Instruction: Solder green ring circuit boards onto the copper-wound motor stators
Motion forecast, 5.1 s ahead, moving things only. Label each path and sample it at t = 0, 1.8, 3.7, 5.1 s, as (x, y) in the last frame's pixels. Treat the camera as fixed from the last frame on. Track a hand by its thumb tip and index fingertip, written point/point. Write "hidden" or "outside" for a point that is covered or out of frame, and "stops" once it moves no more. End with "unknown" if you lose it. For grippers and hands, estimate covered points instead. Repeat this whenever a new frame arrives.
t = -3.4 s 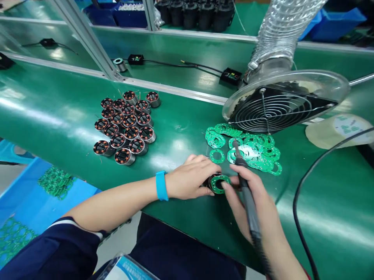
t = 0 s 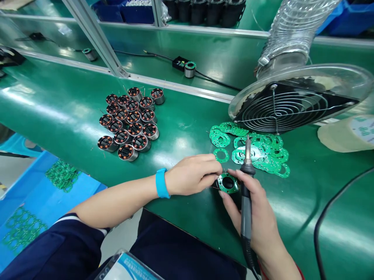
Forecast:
soldering iron: (247, 198) (267, 210) hidden (306, 224)
motor stator with green ring board: (227, 184) (223, 185) (223, 185) (251, 190)
left hand: (215, 175)/(216, 182) (208, 179)/(212, 180) (209, 179)/(209, 180) (243, 204)/(253, 175)
right hand: (222, 189)/(231, 168) (242, 201)/(248, 181) unknown

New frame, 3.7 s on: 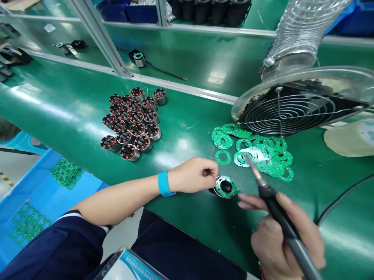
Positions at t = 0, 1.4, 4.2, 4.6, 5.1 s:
soldering iron: hidden (310, 231) outside outside outside
motor stator with green ring board: (224, 187) (321, 230) hidden hidden hidden
left hand: (210, 181)/(211, 182) (245, 208)/(255, 178) (284, 243)/(261, 207) outside/(290, 239) (356, 279)/(290, 241)

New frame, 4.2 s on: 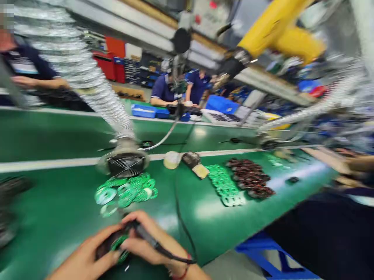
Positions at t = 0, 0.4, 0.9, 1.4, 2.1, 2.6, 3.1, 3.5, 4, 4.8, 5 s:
soldering iron: (146, 236) (138, 230) (139, 230) (143, 227) (174, 179) (168, 188) (160, 201) (111, 234) (110, 222) (147, 225) (149, 237)
motor stator with green ring board: (115, 247) (102, 252) (100, 246) (95, 239) (52, 153) (13, 170) stops
copper-wound motor stator: outside outside outside outside outside outside (26, 238) (89, 245) (73, 234) (95, 248) (98, 243)
green ring circuit board: (109, 209) (109, 209) (109, 209) (109, 209) (109, 209) (109, 209) (109, 209) (109, 209) (105, 209) (119, 226) (119, 226)
left hand: (124, 246)/(128, 230) (116, 247)/(120, 241) (115, 239)/(117, 242) (113, 235)/(118, 226) (79, 150)/(79, 151) (67, 150)/(63, 150) (25, 244)/(34, 240) (86, 270)/(93, 231) (69, 248)/(80, 226) (96, 262)/(102, 239) (99, 256)/(106, 236)
right hand: (119, 248)/(121, 219) (123, 252)/(125, 219) (123, 250)/(127, 219) (126, 244)/(127, 218) (165, 179)/(170, 171) unknown

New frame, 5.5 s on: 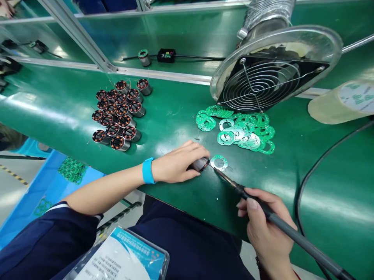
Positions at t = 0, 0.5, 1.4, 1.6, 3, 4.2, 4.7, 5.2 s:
soldering iron: (266, 212) (264, 211) (254, 219) (256, 207) (228, 182) hidden hidden (258, 198)
copper-wound motor stator: (200, 163) (202, 160) (202, 161) (202, 161) (208, 167) stops
green ring circuit board: (219, 163) (219, 163) (219, 163) (219, 163) (212, 164) stops
left hand: (199, 171)/(209, 163) (197, 164)/(211, 163) (198, 162)/(212, 166) (200, 162)/(213, 165) (197, 162)/(198, 163) (198, 158)/(199, 158) stops
right hand: (247, 195)/(243, 190) (245, 197)/(243, 191) (234, 205)/(235, 194) (238, 199)/(248, 179) (206, 170)/(211, 152) unknown

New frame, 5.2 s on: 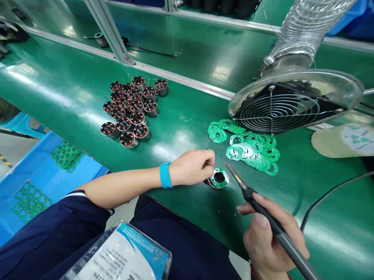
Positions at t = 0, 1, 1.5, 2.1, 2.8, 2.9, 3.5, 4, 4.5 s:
soldering iron: (269, 220) (234, 191) (257, 202) (247, 197) (236, 192) (238, 196) (260, 218) (262, 216) (234, 185)
left hand: (205, 168)/(208, 168) (213, 167)/(213, 166) (207, 166)/(209, 169) (206, 165)/(208, 168) (212, 171)/(214, 173) (214, 171)/(215, 172) (208, 164)/(209, 168) (210, 164)/(209, 170) (211, 164)/(211, 168)
right hand: (252, 208)/(254, 190) (212, 179)/(221, 160) (237, 190)/(246, 173) unknown

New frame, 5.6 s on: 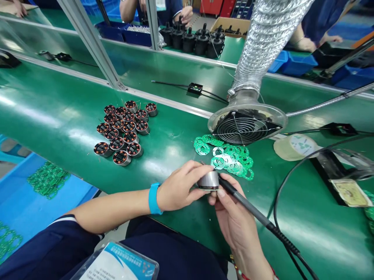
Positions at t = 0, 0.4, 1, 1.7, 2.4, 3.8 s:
soldering iron: (241, 199) (240, 204) (238, 195) (230, 199) (233, 205) (309, 192)
copper-wound motor stator: (209, 180) (204, 196) (205, 179) (210, 190) (200, 184) (198, 127)
green ring circuit board: (209, 189) (205, 196) (206, 187) (210, 188) (206, 191) (200, 126)
left hand: (206, 187)/(215, 171) (210, 196)/(217, 195) (200, 184)/(211, 172) (214, 190)/(214, 190) (205, 193)/(208, 179) (200, 128)/(199, 126)
right hand: (218, 185)/(219, 176) (219, 194)/(226, 179) (214, 183)/(218, 174) (204, 197)/(224, 176) (216, 190)/(219, 181) (265, 195)/(271, 178)

